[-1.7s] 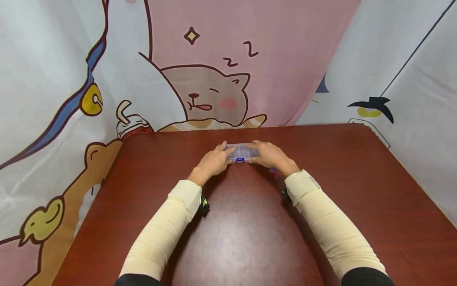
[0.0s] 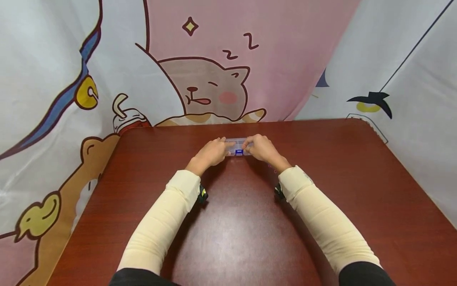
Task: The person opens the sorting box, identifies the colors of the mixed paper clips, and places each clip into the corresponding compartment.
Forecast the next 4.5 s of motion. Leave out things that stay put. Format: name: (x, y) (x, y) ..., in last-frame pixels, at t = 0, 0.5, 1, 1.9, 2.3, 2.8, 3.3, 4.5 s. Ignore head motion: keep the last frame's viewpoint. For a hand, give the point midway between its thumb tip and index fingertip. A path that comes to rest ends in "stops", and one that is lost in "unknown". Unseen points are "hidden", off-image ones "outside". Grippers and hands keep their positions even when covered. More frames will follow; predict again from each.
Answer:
left hand: (238, 148) (237, 148) (238, 148) (238, 150) (237, 151) (230, 145) (228, 147) (228, 149)

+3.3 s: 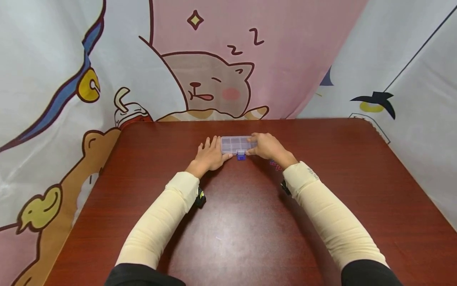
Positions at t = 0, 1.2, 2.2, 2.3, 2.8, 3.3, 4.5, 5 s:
right hand: (252, 146) (251, 145) (251, 125) (251, 123) (252, 121) (252, 122) (260, 119) (275, 120)

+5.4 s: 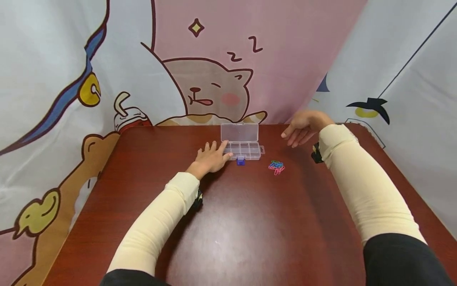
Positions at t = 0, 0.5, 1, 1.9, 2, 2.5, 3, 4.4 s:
right hand: (288, 138) (291, 154) (284, 159) (281, 162) (281, 161) stops

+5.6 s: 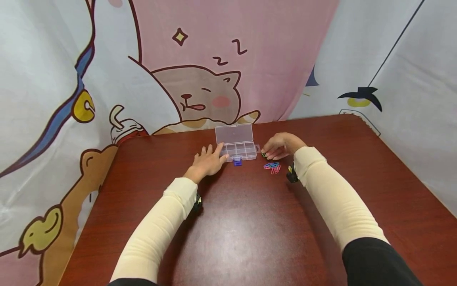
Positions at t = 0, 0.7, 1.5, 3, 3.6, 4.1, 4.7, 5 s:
green paper clip: (264, 155) (254, 153) (250, 155) stops
blue paper clip: hidden hidden (275, 165) (275, 164) (275, 164) (275, 165) (271, 151) (263, 145)
right hand: (268, 153) (258, 148) (276, 150) (281, 164) (280, 164) (280, 164) (276, 153) (268, 146)

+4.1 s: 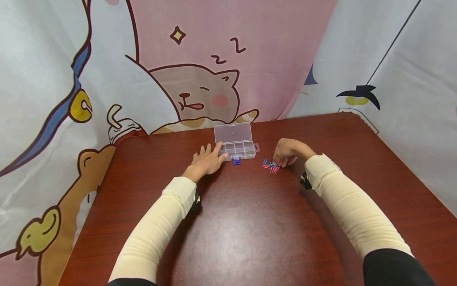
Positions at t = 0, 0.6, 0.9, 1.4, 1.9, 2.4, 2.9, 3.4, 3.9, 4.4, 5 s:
blue paper clip: (274, 164) (270, 150) (262, 144) (250, 142) (251, 142) (248, 149) stops
right hand: (279, 163) (275, 152) (267, 145) (255, 139) (254, 139) (256, 139) (267, 140) (277, 151) (274, 157) (270, 161) (273, 161)

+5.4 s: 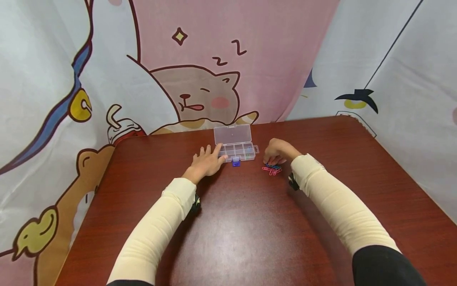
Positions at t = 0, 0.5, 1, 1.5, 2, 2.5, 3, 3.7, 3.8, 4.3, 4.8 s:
blue paper clip: (266, 164) (259, 150) (252, 141) (252, 144) (249, 150) stops
right hand: (271, 162) (264, 147) (255, 138) (256, 137) (258, 138) (271, 140) (280, 151) (279, 167) (278, 167) (279, 167) (276, 160)

